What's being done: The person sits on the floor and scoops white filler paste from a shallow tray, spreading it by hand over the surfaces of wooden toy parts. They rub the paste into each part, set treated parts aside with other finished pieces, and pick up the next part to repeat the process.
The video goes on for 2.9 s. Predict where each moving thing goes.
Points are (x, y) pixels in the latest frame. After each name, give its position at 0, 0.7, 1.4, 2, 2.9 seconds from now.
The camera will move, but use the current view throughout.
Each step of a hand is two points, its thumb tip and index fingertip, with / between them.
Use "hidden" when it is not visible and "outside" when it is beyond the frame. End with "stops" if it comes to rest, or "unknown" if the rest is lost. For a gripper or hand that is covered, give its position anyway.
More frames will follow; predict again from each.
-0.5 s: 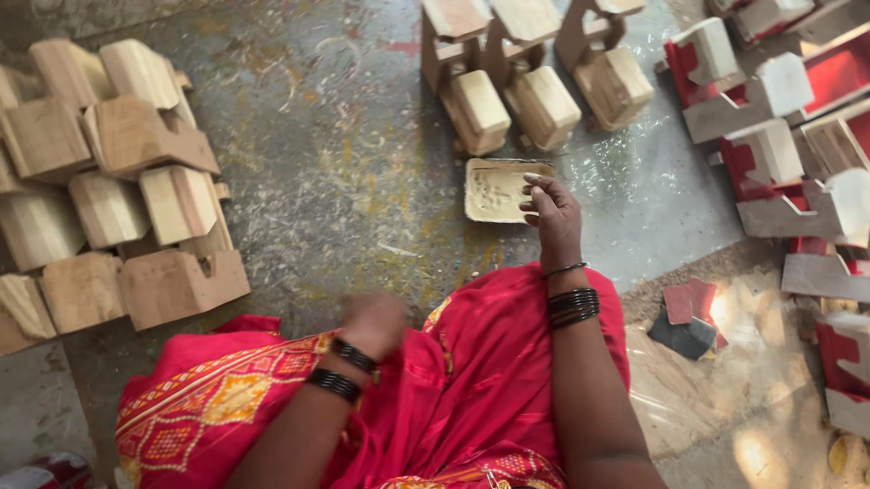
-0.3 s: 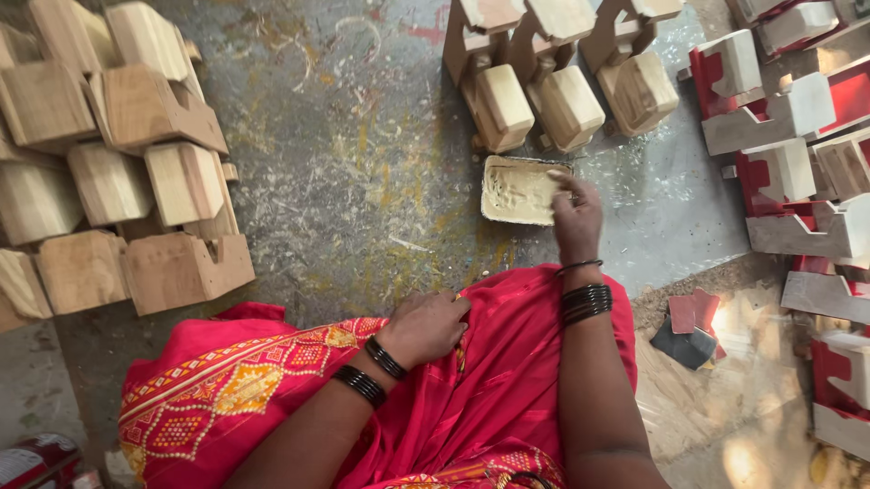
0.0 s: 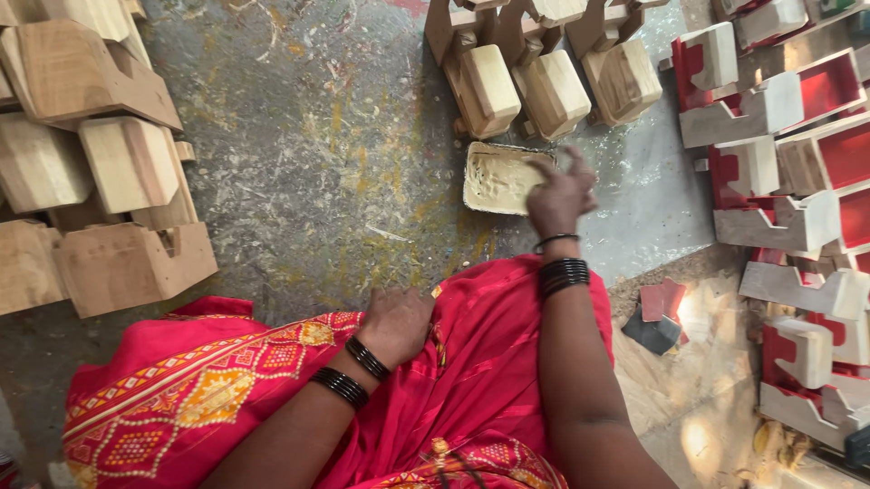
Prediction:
unpainted wooden toy truck body: (139, 221) (139, 221) (139, 221) (136, 203) (292, 202)
left hand: (421, 318)/(421, 307) (420, 317)/(423, 306) (403, 271)/(403, 262) (181, 216)/(150, 172) (308, 246)/(258, 148)
right hand: (543, 193)/(530, 164) (501, 177)/(478, 160) (505, 191)/(499, 145) (493, 177)/(506, 129) (497, 164)/(498, 132)

